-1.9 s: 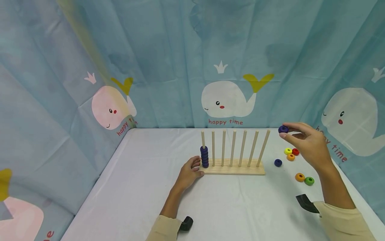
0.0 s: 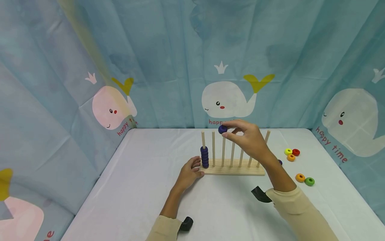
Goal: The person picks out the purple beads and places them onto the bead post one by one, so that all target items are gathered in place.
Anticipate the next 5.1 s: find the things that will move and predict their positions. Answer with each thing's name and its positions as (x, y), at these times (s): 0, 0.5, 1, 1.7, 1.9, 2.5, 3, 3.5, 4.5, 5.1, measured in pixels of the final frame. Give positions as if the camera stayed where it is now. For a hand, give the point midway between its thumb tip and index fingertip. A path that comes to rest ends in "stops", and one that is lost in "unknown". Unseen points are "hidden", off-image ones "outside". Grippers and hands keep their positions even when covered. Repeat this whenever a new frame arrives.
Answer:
purple bead: (223, 129) (215, 130) (209, 128) (203, 137) (204, 146) stops
right hand: (219, 131) (211, 131) (205, 130) (200, 132) (202, 132) (223, 128) (251, 126) (272, 132) (275, 151) (274, 161)

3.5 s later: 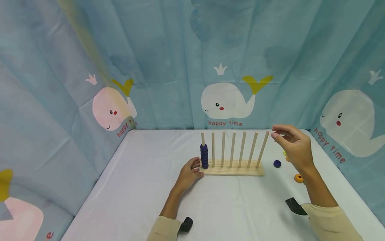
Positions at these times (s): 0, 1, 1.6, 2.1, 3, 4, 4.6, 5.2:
purple bead: (277, 163) (277, 163) (277, 163) (277, 164) (279, 159) (285, 137) (272, 131) (244, 130)
right hand: (271, 133) (274, 152) (273, 161) (273, 165) (276, 160) (284, 137) (271, 131) (242, 130)

